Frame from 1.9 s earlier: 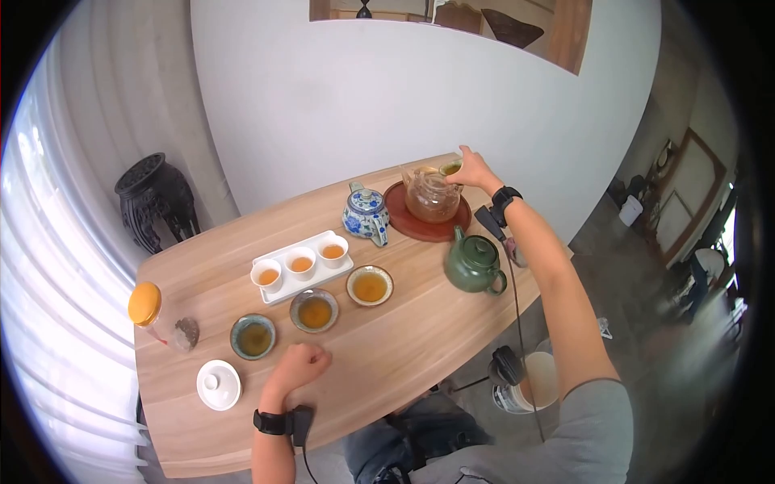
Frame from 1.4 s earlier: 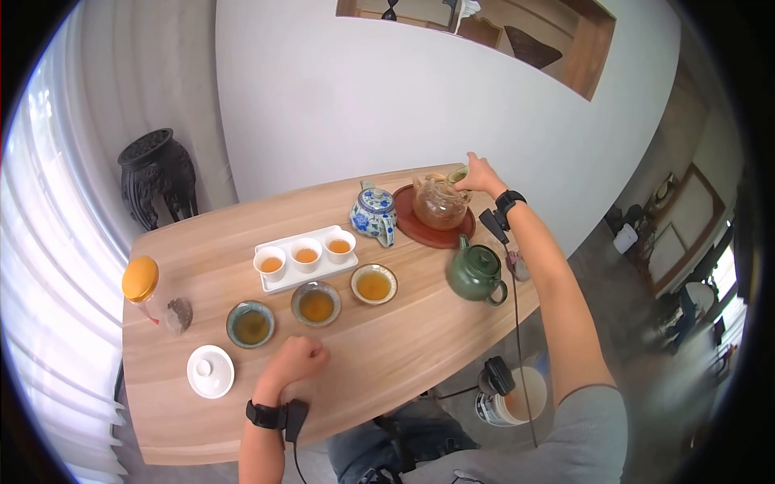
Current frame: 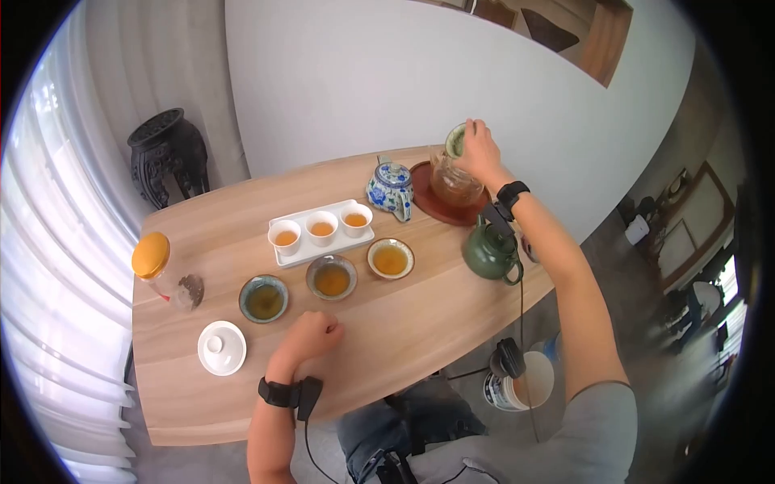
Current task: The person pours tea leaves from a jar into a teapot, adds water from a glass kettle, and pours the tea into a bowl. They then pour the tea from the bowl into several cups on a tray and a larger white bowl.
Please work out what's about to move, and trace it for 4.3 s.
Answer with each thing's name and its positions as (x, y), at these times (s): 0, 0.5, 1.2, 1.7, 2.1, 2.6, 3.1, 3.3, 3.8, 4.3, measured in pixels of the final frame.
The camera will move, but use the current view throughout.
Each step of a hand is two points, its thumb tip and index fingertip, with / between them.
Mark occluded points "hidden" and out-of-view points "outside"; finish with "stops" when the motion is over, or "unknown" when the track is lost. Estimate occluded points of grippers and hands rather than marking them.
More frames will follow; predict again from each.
light green tea bowl: (458, 142) (435, 236) (442, 245) stops
cream tea bowl with brown rim: (390, 259) (390, 259) (390, 259) (389, 258) (396, 231) (472, 155) (482, 156) (478, 154) (470, 156) (471, 152)
right hand: (460, 150)/(465, 126) (423, 252)/(447, 214) (396, 287)/(412, 230) (377, 280)/(400, 228) (386, 253)/(409, 198) (458, 168)/(481, 131) (471, 167)/(494, 136) (470, 167)/(490, 134) (465, 168)/(482, 135) (466, 167)/(482, 139)

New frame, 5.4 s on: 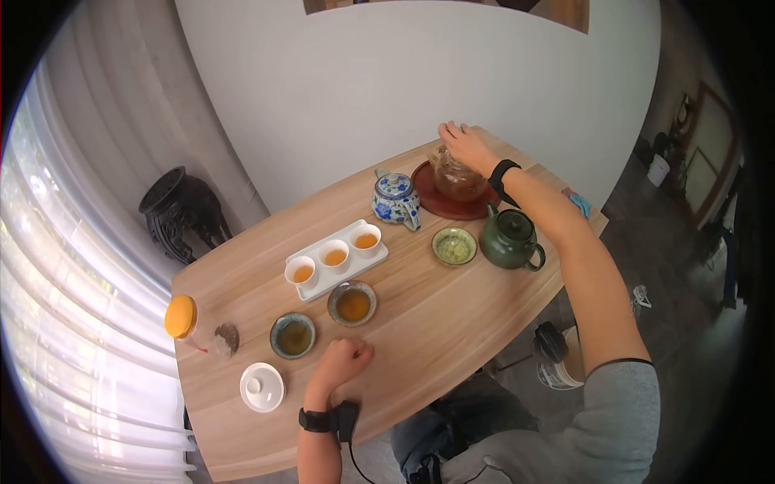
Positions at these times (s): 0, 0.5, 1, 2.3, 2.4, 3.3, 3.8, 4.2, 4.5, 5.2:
cream tea bowl with brown rim: (453, 139) (416, 192) (401, 270) stops
gray tea bowl: (352, 304) (352, 304) (352, 304) (377, 249) (406, 213) (470, 142) (466, 146) (464, 146) (464, 145) (459, 140)
right hand: (456, 142)/(452, 132) (411, 215)/(425, 165) (396, 293)/(403, 240) (376, 279)/(377, 212) (404, 240)/(411, 180) (466, 159)/(477, 137) (466, 160)/(475, 147) (465, 159)/(476, 147) (467, 162)/(476, 143) (458, 145)/(456, 133)

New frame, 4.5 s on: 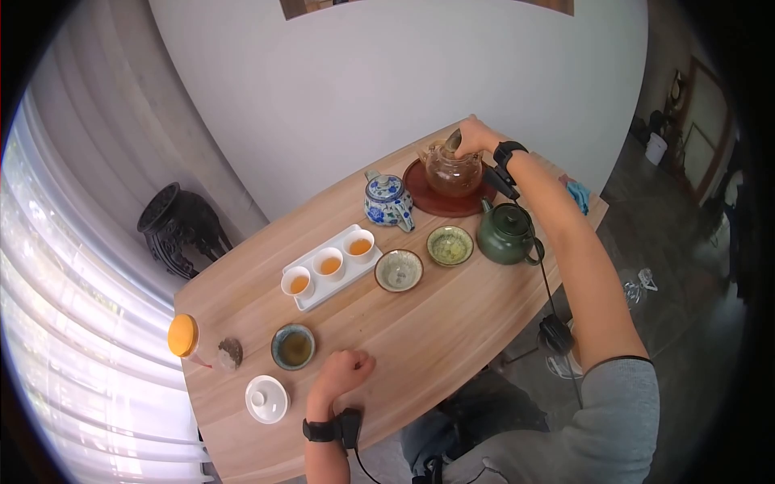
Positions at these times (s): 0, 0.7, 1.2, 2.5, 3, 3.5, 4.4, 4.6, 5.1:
gray tea bowl: (454, 140) (447, 136) (401, 160) (346, 311) stops
blue-green tea bowl: (293, 346) (293, 346) (293, 346) (293, 346) (289, 346) (348, 231) (467, 137) (462, 136) (457, 140)
right hand: (457, 157)/(466, 137) (447, 140)/(444, 128) (405, 180)/(409, 134) (307, 369)/(268, 324) (305, 366)/(270, 324) (369, 265)/(334, 221) (468, 152)/(475, 141) stops

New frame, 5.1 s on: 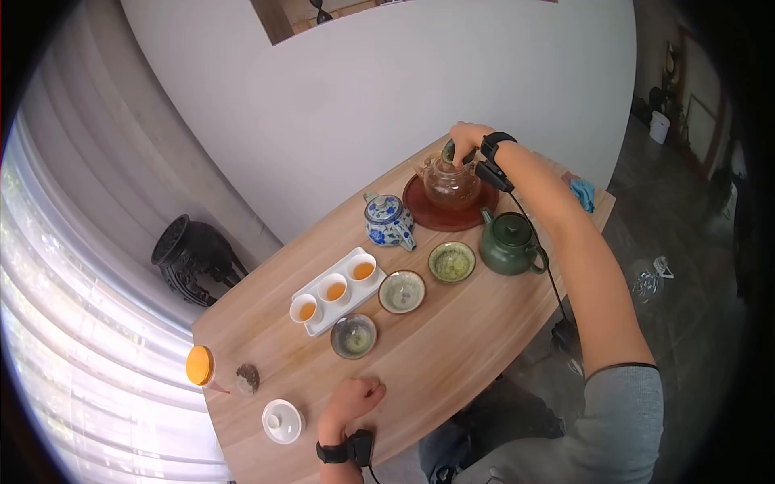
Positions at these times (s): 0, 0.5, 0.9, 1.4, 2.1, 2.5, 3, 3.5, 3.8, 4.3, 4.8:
blue-green tea bowl: (451, 151) (449, 155) (436, 152) (308, 313) (301, 371) stops
small white teacup: (362, 270) (362, 270) (362, 270) (362, 270) (362, 270) (360, 269) (360, 238) (449, 143) (460, 146) (458, 133) (452, 112)
right hand: (461, 168)/(465, 150) (461, 170)/(454, 148) (439, 167)/(431, 158) (330, 332)/(292, 291) (313, 370)/(279, 332) (368, 289)/(354, 252) (362, 257)/(359, 225) (445, 159)/(445, 135) (456, 162)/(455, 141) (458, 153)/(455, 132) (458, 125)/(450, 104)

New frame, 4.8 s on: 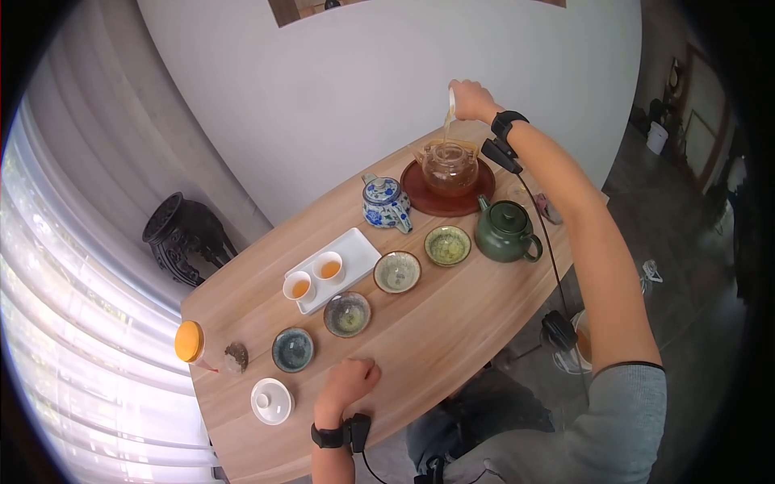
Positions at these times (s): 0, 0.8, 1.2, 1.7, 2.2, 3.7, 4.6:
small white teacup: (455, 100) (364, 191) (353, 246) stops
small white teacup: (328, 267) (328, 267) (328, 267) (328, 268) (328, 220) (464, 111) (450, 138)
right hand: (461, 114)/(455, 94) (365, 207)/(356, 174) (356, 264)/(345, 236) (340, 286)/(323, 249) (331, 244)/(329, 213) (456, 126)/(460, 110) (455, 150)/(451, 130)

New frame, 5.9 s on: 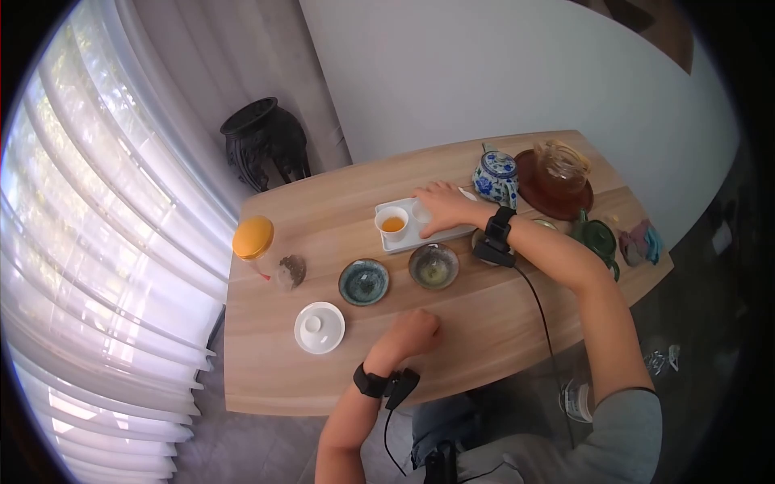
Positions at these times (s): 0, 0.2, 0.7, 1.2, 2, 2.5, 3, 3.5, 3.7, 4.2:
small white teacup: (391, 223) (391, 222) (396, 194) (555, 122) (592, 141) (600, 119) (593, 114) (560, 149) (524, 144) (387, 210)
right hand: (422, 235)/(415, 200) (403, 243)/(395, 203) (398, 216)/(402, 185) (547, 126)/(548, 110) (582, 146)/(587, 137) (589, 125)/(594, 118) (587, 130)/(588, 107) (566, 150)/(556, 139) (531, 149)/(520, 135) (387, 227)/(385, 196)

